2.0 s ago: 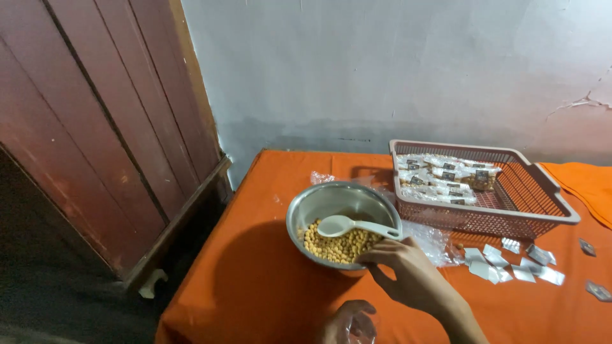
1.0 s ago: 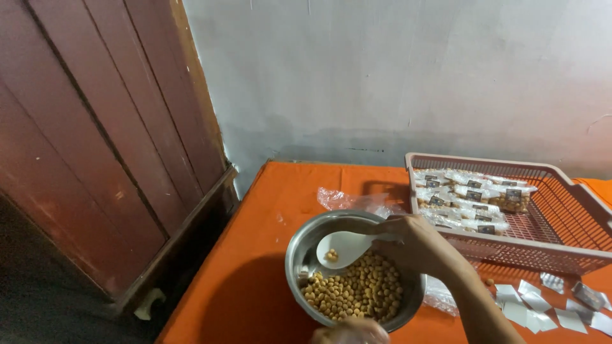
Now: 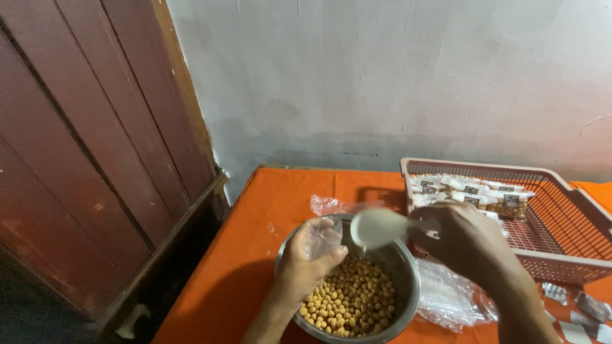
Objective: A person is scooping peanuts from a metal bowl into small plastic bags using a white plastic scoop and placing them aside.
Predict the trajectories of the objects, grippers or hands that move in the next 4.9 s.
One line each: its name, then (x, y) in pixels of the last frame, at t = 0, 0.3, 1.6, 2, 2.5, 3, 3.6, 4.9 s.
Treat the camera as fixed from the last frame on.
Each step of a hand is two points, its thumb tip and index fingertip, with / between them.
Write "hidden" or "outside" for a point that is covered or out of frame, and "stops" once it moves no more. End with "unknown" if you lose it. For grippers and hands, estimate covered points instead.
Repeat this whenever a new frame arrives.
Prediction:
white plastic scoop: (394, 226) (357, 273) (376, 211) (375, 220) (363, 253) (386, 213) (359, 279) (366, 213)
small clear plastic bag: (323, 241) (321, 217) (321, 238) stops
left hand: (345, 250)/(334, 227) (344, 230)/(323, 190) (342, 252)/(322, 223) (336, 251)/(326, 223) (339, 254)/(329, 214) (339, 260)/(321, 208) (335, 247)/(315, 202) (337, 253)/(320, 212)
right hand: (406, 235)/(402, 223) (371, 259)/(371, 264) (393, 223)/(388, 210) (393, 231)/(387, 218) (374, 249)/(371, 243) (406, 222)/(405, 211) (376, 269)/(389, 270) (385, 234)/(383, 219)

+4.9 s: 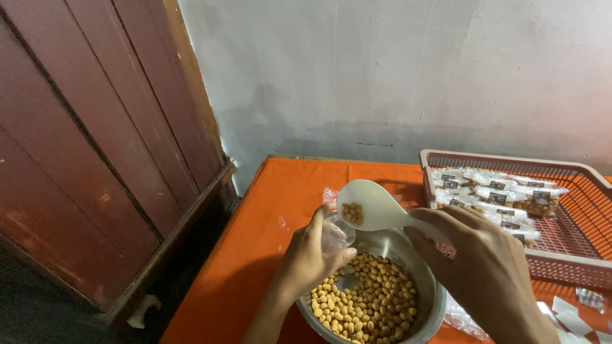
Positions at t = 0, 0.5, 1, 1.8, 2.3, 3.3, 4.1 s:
white plastic scoop: (390, 212) (399, 268) (363, 263) (381, 205) (395, 198) (349, 287) (409, 321)
small clear plastic bag: (336, 236) (336, 235) (332, 234) (334, 234) (338, 236) (368, 243) (329, 218)
left hand: (355, 253)/(336, 208) (355, 251)/(337, 207) (354, 248)/(336, 207) (356, 250)/(338, 218) (362, 253)/(351, 222) (372, 266)/(368, 230) (345, 237)/(328, 211)
right hand: (410, 235)/(408, 218) (419, 266)/(423, 273) (375, 266)/(370, 251) (404, 235)/(403, 216) (399, 241)/(408, 227) (404, 268)/(367, 246) (430, 302)/(437, 304)

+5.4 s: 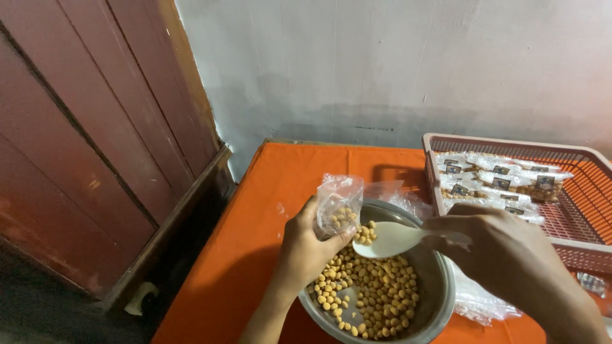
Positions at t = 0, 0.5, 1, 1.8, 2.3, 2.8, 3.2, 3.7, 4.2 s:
white plastic scoop: (406, 238) (424, 181) (418, 235) (427, 215) (413, 188) (409, 264) (389, 239) (433, 192) (408, 182)
small clear plastic bag: (338, 207) (351, 226) (344, 214) (345, 214) (353, 225) (338, 205) (338, 206) (346, 218) (353, 222)
left hand: (354, 231)/(341, 200) (359, 248)/(353, 216) (355, 235)/(339, 202) (355, 238)/(340, 209) (361, 250)/(354, 204) (351, 228)/(332, 197) (352, 229)/(333, 197) (354, 239)/(339, 199) (362, 246)/(348, 210)
right hand: (434, 240)/(422, 234) (450, 204)/(448, 183) (447, 235)/(444, 238) (453, 222)/(450, 210) (435, 220)/(438, 196) (438, 263)/(433, 271) (407, 239)/(424, 255) (463, 214)/(463, 193) (432, 218)/(439, 201)

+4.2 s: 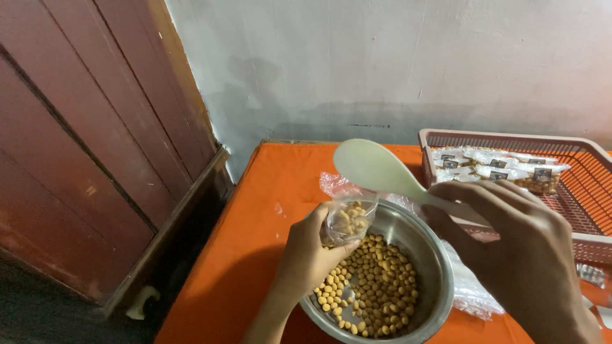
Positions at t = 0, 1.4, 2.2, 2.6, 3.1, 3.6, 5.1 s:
white plastic scoop: (400, 180) (433, 186) (385, 264) (372, 234) (427, 197) (392, 193) (421, 180)
small clear plastic bag: (348, 222) (346, 227) (332, 217) (330, 217) (336, 220) (346, 231) (342, 227)
left hand: (359, 245)/(343, 209) (367, 247)/(350, 227) (354, 230)/(337, 204) (348, 225)/(333, 203) (352, 237)/(344, 212) (363, 251)/(355, 224) (361, 248)/(353, 223)
right hand: (425, 215)/(431, 198) (462, 205)/(462, 182) (413, 259)/(412, 270) (392, 235)/(387, 230) (459, 211)/(454, 199) (425, 221)/(425, 205) (448, 202)/(444, 179)

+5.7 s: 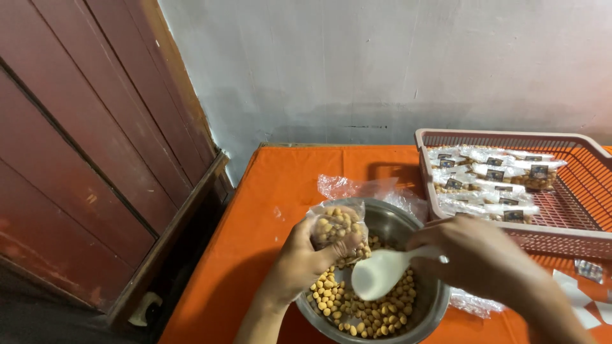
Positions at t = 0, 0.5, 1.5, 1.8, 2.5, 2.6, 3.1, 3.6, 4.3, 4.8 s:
white plastic scoop: (394, 267) (376, 266) stops
small clear plastic bag: (338, 227) (351, 238) outside outside outside outside outside outside outside outside
left hand: (357, 236)/(358, 221) (380, 248)/(372, 226) outside outside outside outside outside outside outside outside
right hand: (419, 263)/(407, 251) (348, 267)/(359, 259) outside outside outside outside outside outside outside outside

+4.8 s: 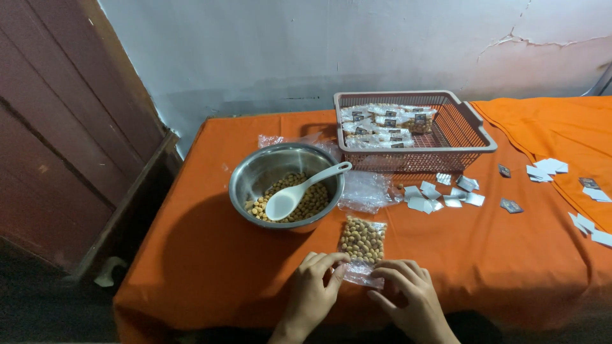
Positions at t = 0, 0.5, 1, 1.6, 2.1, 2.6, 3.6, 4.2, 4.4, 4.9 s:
small clear plastic bag: (362, 247) (364, 248) (363, 246) (364, 247) (363, 247) (362, 248) (364, 235) stops
left hand: (345, 266)/(348, 258) (349, 273)/(346, 265) (348, 264)/(345, 259) (345, 270)/(346, 263) (345, 260)/(343, 252) (349, 269)/(345, 261) (348, 224)/(344, 228) (356, 234)/(358, 227) (358, 232)/(355, 232) (354, 227)/(344, 230)
right hand: (368, 294)/(373, 274) (383, 277)/(384, 268) (381, 277)/(381, 263) (375, 286)/(379, 280) (377, 274)/(380, 271) (373, 280)/(376, 274) (374, 246)/(376, 237) (383, 240)/(383, 235) (387, 242)/(382, 238) (380, 235)/(390, 255)

